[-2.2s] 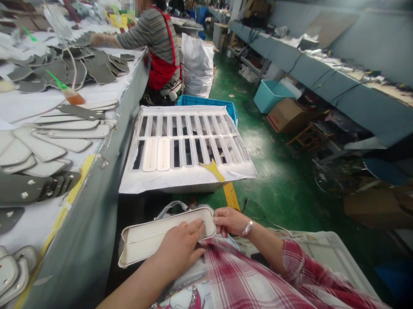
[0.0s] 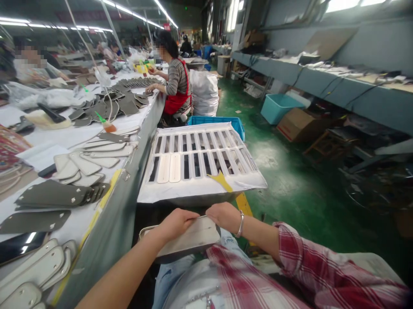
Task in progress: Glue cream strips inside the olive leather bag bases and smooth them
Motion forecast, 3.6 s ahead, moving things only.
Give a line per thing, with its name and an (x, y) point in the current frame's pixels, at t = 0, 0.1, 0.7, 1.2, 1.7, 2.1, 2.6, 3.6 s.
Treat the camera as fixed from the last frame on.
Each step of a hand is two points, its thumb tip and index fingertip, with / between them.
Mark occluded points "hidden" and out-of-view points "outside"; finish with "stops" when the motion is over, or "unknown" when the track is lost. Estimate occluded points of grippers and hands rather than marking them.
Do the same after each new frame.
left hand: (196, 221)/(204, 222) (194, 227)/(203, 223) (186, 229)/(197, 221) (174, 231)/(186, 223) (144, 238)/(159, 229) (138, 243)/(154, 231) (160, 238)/(169, 229) (199, 244)/(199, 247)
right hand: (208, 217)/(211, 220) (210, 222)/(213, 223) (204, 220)/(201, 218) (188, 222)/(183, 224) (168, 226)/(162, 228) (152, 229)/(151, 235) unknown

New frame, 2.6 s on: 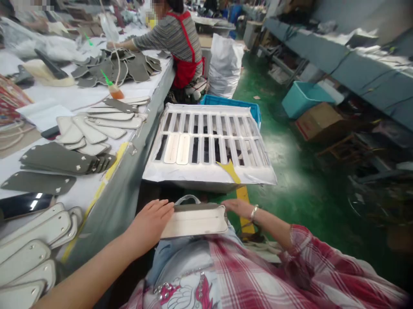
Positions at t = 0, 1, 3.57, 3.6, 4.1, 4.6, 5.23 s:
olive leather bag with cream base: (190, 221) (186, 228) (179, 219) (179, 219) (180, 219) (176, 218) (178, 217)
left hand: (169, 222)/(178, 214) (209, 234)/(208, 236) (159, 229)/(158, 229) (157, 230)/(156, 231) (152, 231)/(150, 236) (145, 233)/(144, 235) (135, 233)/(140, 225)

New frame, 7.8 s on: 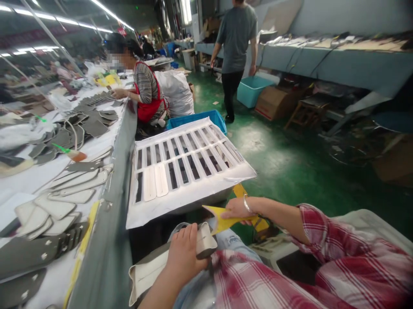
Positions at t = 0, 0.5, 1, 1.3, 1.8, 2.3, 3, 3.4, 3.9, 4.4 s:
yellow plastic scraper: (227, 218) (214, 223) (212, 227) (213, 230) (218, 238) (233, 233) (243, 252) (231, 245) (223, 243) (220, 245)
left hand: (205, 258)/(196, 226) (207, 260)/(195, 228) (193, 216)/(201, 221) (195, 220)/(198, 235) (199, 227)/(204, 238) (199, 228)/(204, 225) (214, 263)/(204, 223) (205, 256)/(203, 223) (202, 264)/(197, 224) (208, 263)/(196, 224)
right hand: (220, 216)/(235, 223) (201, 215)/(208, 217) (197, 217)/(205, 218) (197, 221)/(206, 222) (199, 226)/(208, 227) (217, 224)/(227, 230) (234, 253)/(233, 248) (223, 248)/(226, 245) (215, 245)/(219, 244) (212, 246)/(214, 246)

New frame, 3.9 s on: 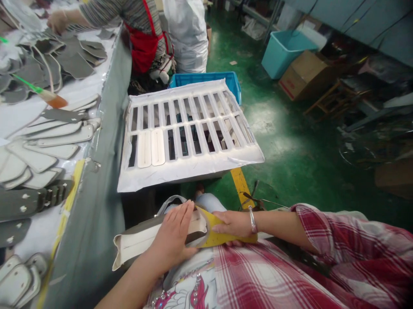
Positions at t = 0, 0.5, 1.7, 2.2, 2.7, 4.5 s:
olive leather bag with cream base: (158, 237) (157, 235) (156, 241) (159, 245) (158, 242) (153, 250)
yellow plastic scraper: (221, 230) (217, 231) (216, 189) (213, 184) (206, 177) (169, 224)
left hand: (194, 243)/(194, 205) (201, 244)/(194, 205) (201, 237)/(199, 210) (204, 239)/(199, 211) (206, 241)/(194, 209) (129, 255)/(131, 231)
right hand: (212, 230)/(215, 229) (208, 230)/(209, 228) (203, 194)/(204, 192) (200, 188)/(203, 188) (197, 176)/(199, 178) (158, 226)/(167, 222)

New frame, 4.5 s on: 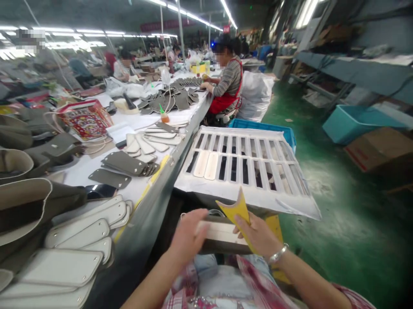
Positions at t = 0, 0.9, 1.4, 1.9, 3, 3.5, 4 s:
olive leather bag with cream base: (223, 233) (213, 229) (219, 234) hidden (209, 232) (215, 237) (216, 231)
yellow plastic scraper: (241, 219) (186, 201) (184, 201) (192, 206) (229, 253) (184, 282) (176, 266)
left hand: (207, 227)/(207, 212) (180, 222)/(185, 212) (179, 232)/(182, 223) unknown
right hand: (236, 215)/(236, 219) (170, 209)/(181, 207) (169, 215)/(180, 211) (174, 211)/(186, 213) (220, 239)/(224, 244) (185, 258)/(187, 264) (180, 245)/(181, 252)

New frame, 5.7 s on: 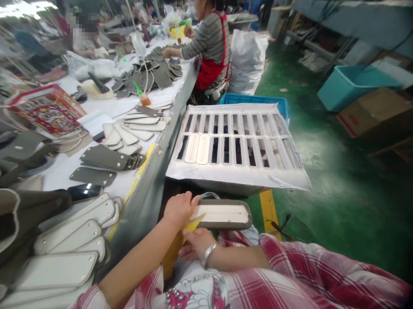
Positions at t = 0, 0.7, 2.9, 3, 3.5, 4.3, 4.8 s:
olive leather bag with cream base: (216, 214) (208, 216) (200, 205) stops
yellow plastic scraper: (179, 240) (206, 210) (239, 169) stops
olive and cream studded base panel: (57, 270) (57, 270) (57, 270) (57, 270) (2, 293) (195, 223) (204, 219)
left hand: (197, 197)/(189, 202) (163, 220)/(168, 208) (134, 216)/(137, 207) (94, 240)/(83, 230) outside (166, 240)/(158, 229) unknown
right hand: (177, 228)/(179, 236) (191, 221)/(192, 210) unknown

